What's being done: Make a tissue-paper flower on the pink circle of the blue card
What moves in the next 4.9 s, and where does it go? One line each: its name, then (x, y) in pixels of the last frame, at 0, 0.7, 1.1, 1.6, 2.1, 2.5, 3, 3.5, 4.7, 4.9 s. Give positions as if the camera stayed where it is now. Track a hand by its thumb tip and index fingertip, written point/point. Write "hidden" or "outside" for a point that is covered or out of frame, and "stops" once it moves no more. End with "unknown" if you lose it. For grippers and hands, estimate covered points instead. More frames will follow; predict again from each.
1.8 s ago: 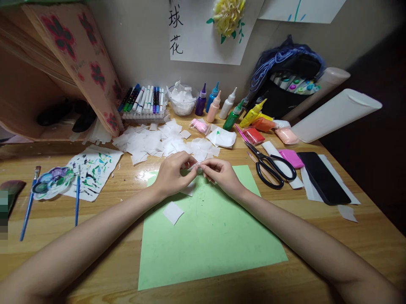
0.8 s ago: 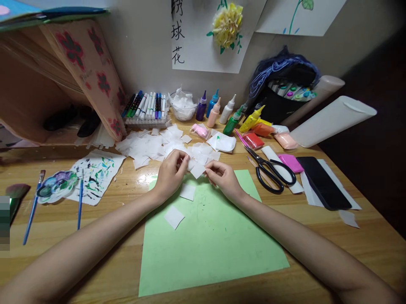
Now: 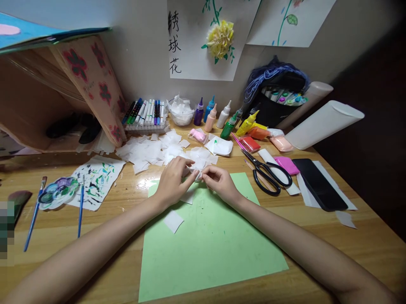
white tissue square: (198, 175) (198, 170) (197, 168) (196, 166) hidden hidden hidden hidden hidden hidden
white tissue square: (188, 197) (188, 197) (188, 197) (188, 197) (184, 200) (197, 171) (198, 170) (196, 173) (198, 176) (197, 176)
left hand: (198, 172)/(195, 168) (177, 155)/(180, 161) (192, 173)/(189, 159) (192, 175)/(200, 170) (181, 165)/(185, 158) (192, 171)/(193, 168) (194, 173)/(194, 166) (197, 176)/(194, 177) (194, 175)/(192, 179) (194, 175)/(191, 179)
right hand: (201, 175)/(201, 179) (205, 168)/(206, 172) (205, 168)/(205, 173) (204, 171)/(196, 161) (191, 203)/(185, 200) (197, 175)/(199, 180) (201, 170)/(199, 180) (201, 172)/(200, 186) (198, 178)/(199, 186) (198, 178)/(199, 186)

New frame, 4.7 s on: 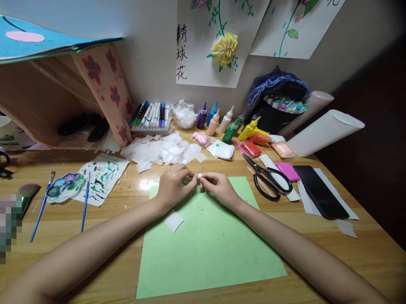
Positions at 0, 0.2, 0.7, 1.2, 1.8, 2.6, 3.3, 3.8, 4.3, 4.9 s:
left hand: (196, 176)/(193, 180) (196, 176)/(193, 180) (200, 179)/(199, 173) (197, 178)/(195, 179) (198, 178)/(195, 179) (187, 163)/(185, 167) (192, 169)/(193, 167) (197, 176)/(196, 179) (197, 175)/(196, 179) (195, 173)/(194, 177)

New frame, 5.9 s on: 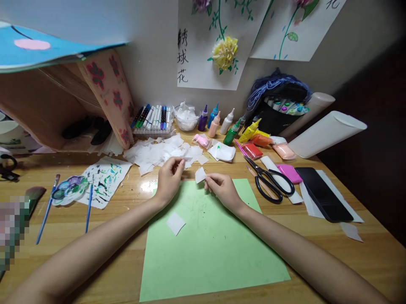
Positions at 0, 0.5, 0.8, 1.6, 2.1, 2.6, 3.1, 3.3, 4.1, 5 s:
left hand: (184, 163)/(185, 164) (181, 114)/(184, 112) (195, 147)/(199, 144) (200, 179)/(200, 182) (200, 179)/(199, 183) (200, 179)/(200, 183) (200, 179)/(200, 183) (200, 178)/(200, 184) (200, 181)/(200, 181) (189, 167)/(189, 170)

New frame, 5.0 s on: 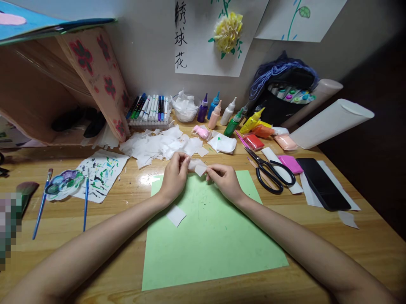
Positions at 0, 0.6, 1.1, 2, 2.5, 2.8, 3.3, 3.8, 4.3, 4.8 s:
white tissue square: (199, 169) (190, 168) hidden hidden hidden hidden hidden hidden hidden hidden
white tissue square: (176, 215) (176, 215) (186, 182) (199, 167) (199, 167) (201, 167) (185, 164) (201, 167) (201, 171) (201, 171)
white tissue square: hidden hidden hidden hidden hidden hidden (204, 170) (201, 191) stops
left hand: (189, 158)/(189, 161) (174, 152)/(173, 143) (178, 154)/(185, 154) (196, 161)/(194, 169) (197, 161)/(194, 169) (199, 165)/(202, 166) (189, 159)/(187, 170) (202, 175)/(201, 173) (199, 173)/(195, 177) (200, 173)/(196, 178)
right hand: (205, 169)/(203, 176) (196, 184)/(193, 181) (192, 184)/(192, 188) (201, 173)/(201, 172) (200, 174)/(200, 173) (202, 170)/(201, 171) (208, 166)/(210, 174) (206, 168)/(206, 180) (202, 173)/(201, 181) (201, 175)/(202, 181)

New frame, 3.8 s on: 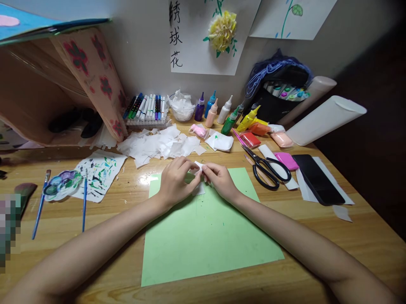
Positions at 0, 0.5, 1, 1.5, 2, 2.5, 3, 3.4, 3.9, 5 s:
left hand: (199, 173)/(198, 171) (196, 171)/(193, 175) (197, 171)/(193, 176) (197, 171)/(193, 176) (198, 171)/(195, 174) (180, 156)/(180, 162) (194, 164)/(196, 165) (197, 168)/(200, 166) (196, 170)/(195, 172) (195, 164)/(190, 172)
right hand: (202, 166)/(203, 178) (199, 171)/(198, 179) (198, 173)/(199, 178) (197, 173)/(199, 177) (200, 169)/(200, 176) (203, 166)/(205, 174) (201, 167)/(199, 171) (202, 166)/(203, 179) (199, 171)/(202, 181) (198, 169)/(201, 169)

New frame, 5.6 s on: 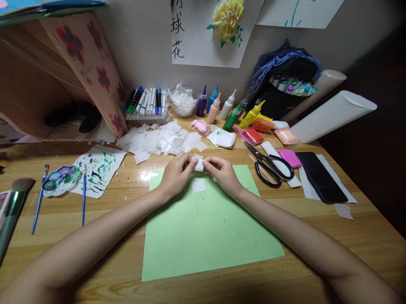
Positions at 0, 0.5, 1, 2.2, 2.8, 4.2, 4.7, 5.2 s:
left hand: (196, 160)/(191, 169) (197, 163)/(193, 156) (199, 167)/(196, 167) (198, 166)/(196, 170) (200, 165)/(198, 169) (200, 168)/(199, 168) (191, 158)/(190, 162) (192, 159)/(192, 155)

